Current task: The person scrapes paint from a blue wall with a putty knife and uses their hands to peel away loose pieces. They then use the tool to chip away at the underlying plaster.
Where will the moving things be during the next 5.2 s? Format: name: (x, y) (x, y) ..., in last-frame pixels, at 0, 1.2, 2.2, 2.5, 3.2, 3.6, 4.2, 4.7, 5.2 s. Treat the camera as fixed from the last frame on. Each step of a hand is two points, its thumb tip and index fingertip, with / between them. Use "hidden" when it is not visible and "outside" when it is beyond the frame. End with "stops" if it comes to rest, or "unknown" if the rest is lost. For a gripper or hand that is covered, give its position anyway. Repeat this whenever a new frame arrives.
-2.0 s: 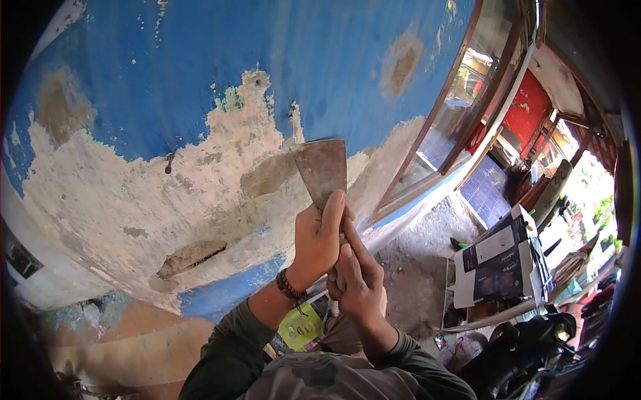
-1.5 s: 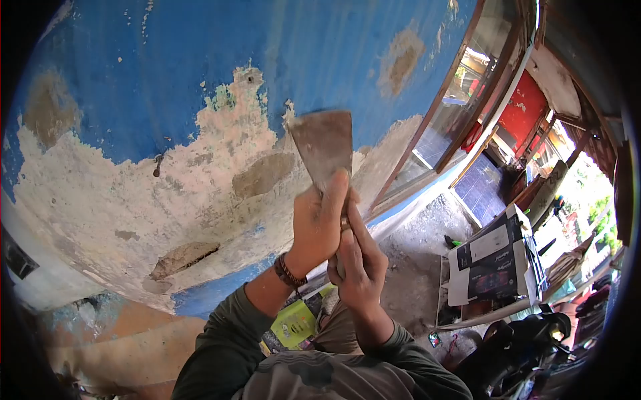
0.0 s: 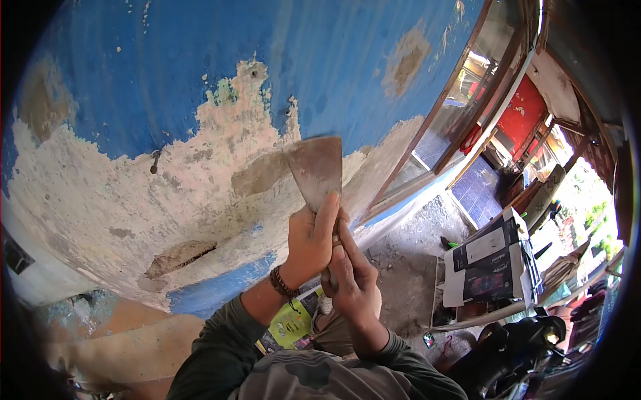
metal putty knife with wooden handle: (320, 190) (308, 196) (318, 178) (319, 173) (317, 184) (321, 165) (316, 191) (307, 156) (312, 178)
right hand: (340, 249)/(340, 218) (328, 256)/(324, 226) (341, 245)/(339, 211) (345, 244)/(342, 209) (347, 247)/(341, 213) (349, 235)/(348, 201) (339, 257)/(336, 221) (336, 240)/(328, 202) (338, 245)/(334, 208)

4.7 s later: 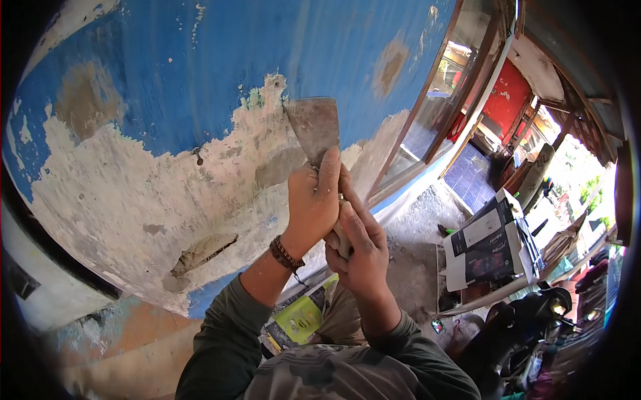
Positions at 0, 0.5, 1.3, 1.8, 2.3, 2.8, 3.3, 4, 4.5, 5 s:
metal putty knife with wooden handle: (319, 148) (322, 166) (324, 127) (314, 160) (316, 122) (303, 170) (282, 139) (270, 226) (332, 265) (340, 216)
left hand: (336, 151)/(343, 179) (338, 167)/(343, 191) (341, 130)/(345, 158) (326, 159)/(337, 187) (334, 127)/(342, 155) (316, 164)/(328, 191) (303, 145)/(311, 166) (280, 229)/(287, 249) (299, 151)/(290, 103) (298, 185)/(293, 148)
right hand: (348, 212)/(337, 184) (350, 218)/(341, 190) (356, 192)/(342, 162) (341, 219)/(333, 189) (351, 191)/(337, 162) (331, 229)/(322, 196) (319, 214)/(307, 181) (301, 278)/(292, 253) (342, 301)/(340, 286) (337, 265)/(352, 234)

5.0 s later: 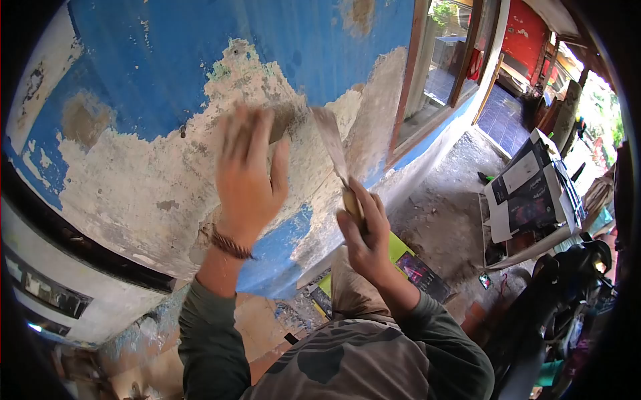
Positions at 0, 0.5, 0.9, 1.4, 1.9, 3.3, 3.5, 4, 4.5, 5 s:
metal putty knife with wooden handle: (338, 162) (262, 164) (249, 161) (251, 151) (259, 138) (257, 142) (256, 139) (256, 126) (254, 112) (303, 212)
left hand: (279, 136)/(264, 103) (249, 209)/(266, 208) (233, 195)/(233, 186) (241, 177)/(238, 188) (246, 175)/(242, 182) (255, 192)/(253, 186) (253, 193)/(250, 186) (250, 186)/(250, 178) (249, 162)/(242, 153) (302, 247)/(306, 247)
right hand: (343, 213)/(353, 179) (291, 173)/(280, 132) (251, 133)/(252, 93) (248, 117)/(254, 83) (255, 107)/(261, 78) (244, 103)/(245, 78) (243, 105)/(243, 79) (243, 98)/(243, 73) (244, 71)/(244, 46) (324, 228)/(317, 210)

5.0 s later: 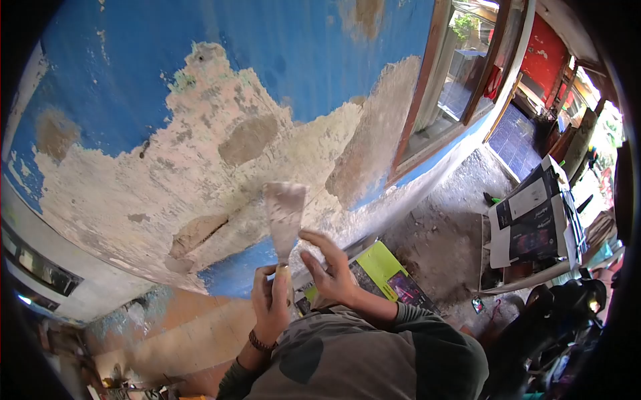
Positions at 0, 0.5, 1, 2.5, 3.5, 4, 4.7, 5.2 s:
metal putty knife with wooden handle: (283, 235) (326, 199) (330, 160) (338, 150) (336, 159) (326, 112) (330, 155) (325, 103)
left hand: (277, 273)/(283, 272) (330, 226)/(320, 223) (331, 181)/(342, 160) (359, 172)/(350, 162) (352, 171)/(342, 164) (358, 127)/(343, 114) (351, 172)/(340, 166) (353, 117)/(342, 109)
right hand: (304, 254)/(299, 234) (347, 234)/(333, 218) (365, 199)/(341, 196) (367, 190)/(350, 183) (357, 196)/(340, 188) (358, 156)/(338, 153) (353, 196)/(337, 191) (358, 144)/(336, 133)

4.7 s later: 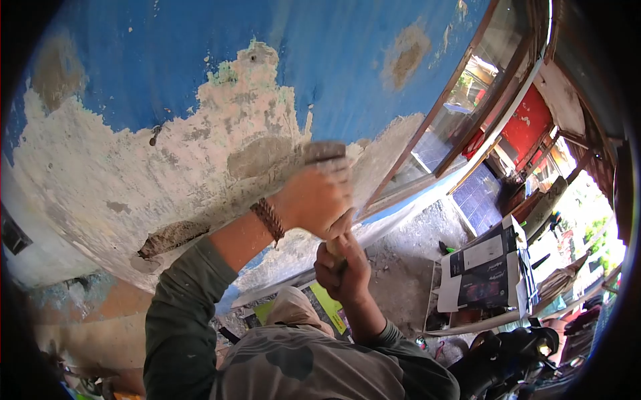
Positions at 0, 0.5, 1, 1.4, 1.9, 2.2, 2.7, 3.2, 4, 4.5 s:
metal putty knife with wooden handle: (330, 190) (351, 144) (356, 127) (358, 126) (359, 122) (356, 126) (326, 190) (335, 174) (342, 157) (341, 171)
left hand: (346, 210)/(336, 202) (372, 164)/(362, 154) (377, 141)/(361, 133) (382, 143)/(368, 132) (381, 134)/(366, 123) (366, 139)/(358, 133) (344, 205)/(338, 198) (353, 191)/(344, 184) (363, 174)/(353, 166) (359, 180)/(348, 174)
right hand: (344, 232)/(328, 224) (375, 191)/(354, 176) (379, 176)/(358, 163) (382, 176)/(361, 162) (383, 172)/(361, 147) (374, 174)/(356, 164) (343, 228)/(327, 222) (356, 217)/(338, 202) (366, 204)/(351, 197) (362, 212)/(345, 202)

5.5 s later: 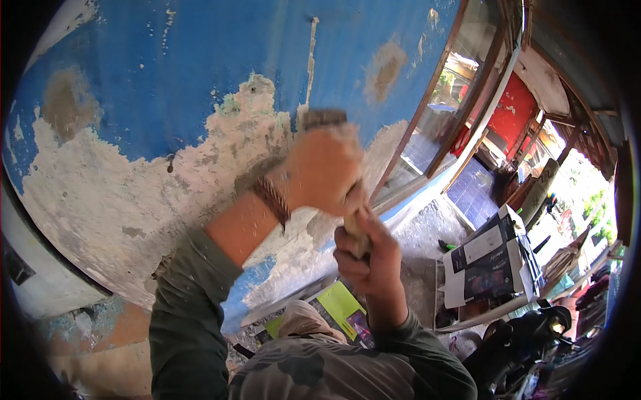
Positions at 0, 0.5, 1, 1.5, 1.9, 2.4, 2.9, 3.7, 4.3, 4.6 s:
metal putty knife with wooden handle: (339, 168) (345, 152) (347, 136) (331, 192) (322, 195) (313, 175) (297, 199) (302, 176) (296, 188) (297, 182)
left hand: (348, 180)/(342, 175) (358, 166)/(347, 158) (359, 146)/(347, 140) (346, 206)/(337, 197) (334, 209)/(328, 200) (329, 192)/(322, 186) (318, 200)/(312, 194) (320, 178)/(313, 172) (316, 194)/(309, 183) (314, 193)/(310, 182)
right hand: (363, 211)/(344, 196) (372, 193)/(350, 177) (375, 177)/(354, 167) (352, 227)/(334, 214) (343, 231)/(327, 227) (340, 217)/(318, 212) (325, 235)/(300, 226) (335, 214)/(304, 198) (326, 219)/(303, 211) (326, 218)/(304, 211)

